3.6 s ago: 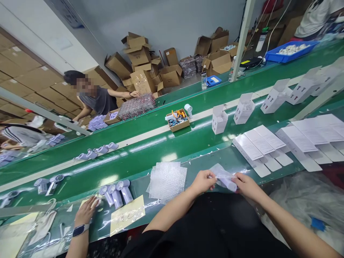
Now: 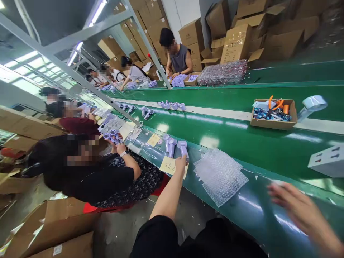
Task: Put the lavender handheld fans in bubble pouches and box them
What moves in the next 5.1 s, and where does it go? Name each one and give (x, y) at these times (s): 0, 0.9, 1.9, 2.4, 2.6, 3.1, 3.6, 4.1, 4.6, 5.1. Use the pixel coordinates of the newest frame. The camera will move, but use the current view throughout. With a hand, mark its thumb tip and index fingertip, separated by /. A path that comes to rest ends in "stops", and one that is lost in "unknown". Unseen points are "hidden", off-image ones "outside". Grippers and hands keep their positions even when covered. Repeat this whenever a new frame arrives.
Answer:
lavender handheld fan: (183, 149) (280, 257) outside outside outside outside outside outside outside hidden
clear bubble pouch: hidden (228, 179) (295, 179) (319, 188) (311, 197) outside (333, 247) (341, 208) outside hidden
small white product box: outside outside outside outside outside outside outside (291, 199) (284, 203) (302, 228)
left hand: (188, 154)/(188, 158) (225, 195)/(223, 195) (308, 228)/(310, 229) (296, 229)/(305, 229) (299, 228)/(304, 228) outside (318, 233)/(306, 222) (311, 202)/(279, 182) outside/(330, 213) outside

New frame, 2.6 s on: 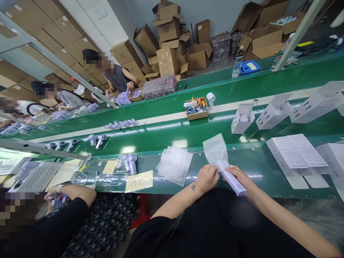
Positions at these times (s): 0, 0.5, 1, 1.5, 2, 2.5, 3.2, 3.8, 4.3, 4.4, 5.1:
lavender handheld fan: (231, 179) (241, 177) (226, 171) (209, 150) (222, 157) hidden hidden hidden hidden hidden hidden
clear bubble pouch: (216, 152) (238, 175) (227, 172) (210, 150) (221, 155) hidden hidden hidden hidden hidden hidden
small white product box: (286, 158) (286, 158) (280, 153) (220, 159) (218, 163) (227, 173) hidden hidden (244, 121) stops
lavender handheld fan: (132, 163) (132, 163) (132, 163) (132, 163) (132, 163) (132, 163) (132, 163) (131, 164) (180, 162) (193, 162) (213, 185)
clear bubble pouch: hidden hidden hidden hidden hidden hidden hidden hidden (175, 167) (180, 166) (199, 156)
left hand: (216, 172)/(218, 171) (231, 173)/(231, 162) (220, 168)/(217, 167) (196, 153)/(189, 151) (218, 159)/(214, 155) (231, 174)/(235, 169) (214, 175)/(215, 175) (132, 166)/(132, 169) (178, 185)/(178, 177) (175, 184)/(178, 179) (194, 170)/(197, 171)
right hand: (225, 169)/(229, 169) (248, 176)/(250, 180) (281, 169)/(278, 170) (229, 150)/(222, 143) (221, 167)/(222, 151) (229, 178)/(224, 162) unknown

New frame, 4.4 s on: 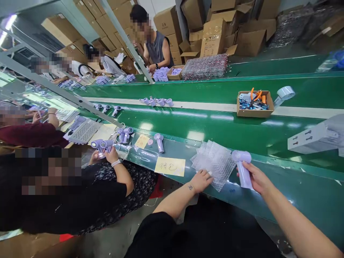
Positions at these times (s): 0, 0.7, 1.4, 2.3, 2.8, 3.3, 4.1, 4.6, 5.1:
lavender handheld fan: (243, 168) (294, 218) (316, 221) outside outside (332, 183) (320, 196) hidden hidden
clear bubble pouch: (220, 166) (267, 168) (292, 170) (343, 227) (333, 214) (298, 174) (294, 185) hidden hidden
small white product box: outside outside outside outside outside (285, 162) (258, 171) (284, 151) (313, 126)
left hand: (212, 184)/(216, 179) (260, 185)/(262, 186) (279, 194)/(282, 193) (311, 205)/(316, 196) (342, 205)/(323, 197) (289, 160)/(278, 161) (320, 211)/(306, 189) (189, 153)/(189, 152) (172, 143)/(173, 147)
right hand: (240, 161)/(238, 162) (277, 201)/(270, 193) (297, 199)/(298, 201) outside outside outside/(334, 159) (294, 205)/(299, 187) unknown

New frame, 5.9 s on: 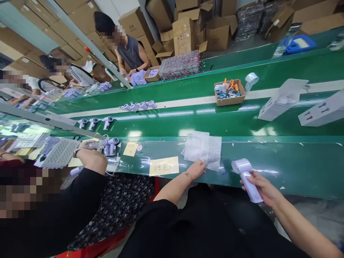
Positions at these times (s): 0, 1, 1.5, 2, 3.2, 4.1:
lavender handheld fan: (248, 180) (252, 193) (291, 183) (343, 189) (315, 135) outside
clear bubble pouch: (213, 153) (233, 148) (268, 144) (289, 158) (283, 132) (321, 154)
small white product box: outside outside outside outside (328, 147) (333, 153)
left hand: (206, 171)/(208, 169) (232, 175)/(236, 177) (262, 167)/(266, 164) (317, 172)/(317, 172) (304, 136)/(280, 136) outside
right hand: (245, 177)/(244, 169) (245, 181)/(246, 177) (284, 174)/(279, 175) (329, 176)/(336, 183) (326, 141)/(311, 130) (335, 165)/(332, 145)

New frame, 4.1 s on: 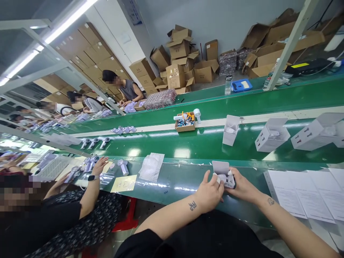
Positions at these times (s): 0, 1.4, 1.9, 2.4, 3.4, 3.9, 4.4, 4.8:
small white product box: (225, 177) (183, 140) stops
left hand: (226, 201)/(224, 182) (184, 204)/(186, 205) outside unknown
right hand: (226, 188)/(226, 170) (184, 203)/(183, 202) unknown

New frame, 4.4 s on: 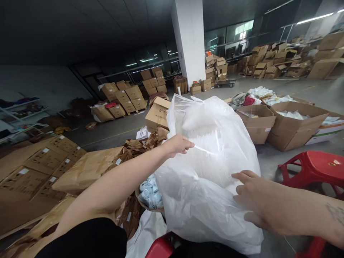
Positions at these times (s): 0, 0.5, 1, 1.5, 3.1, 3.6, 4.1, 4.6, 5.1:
large white plastic sack: (210, 176) (211, 176) (251, 198) (251, 198) hidden hidden hidden hidden hidden
bundle of bubble pouches: (211, 154) (205, 122) (296, 105) hidden hidden hidden hidden hidden hidden
left hand: (197, 148)/(189, 149) (190, 107)/(186, 108) (294, 58)/(272, 67) unknown
right hand: (247, 214)/(244, 208) (233, 201)/(220, 184) outside/(333, 154) unknown

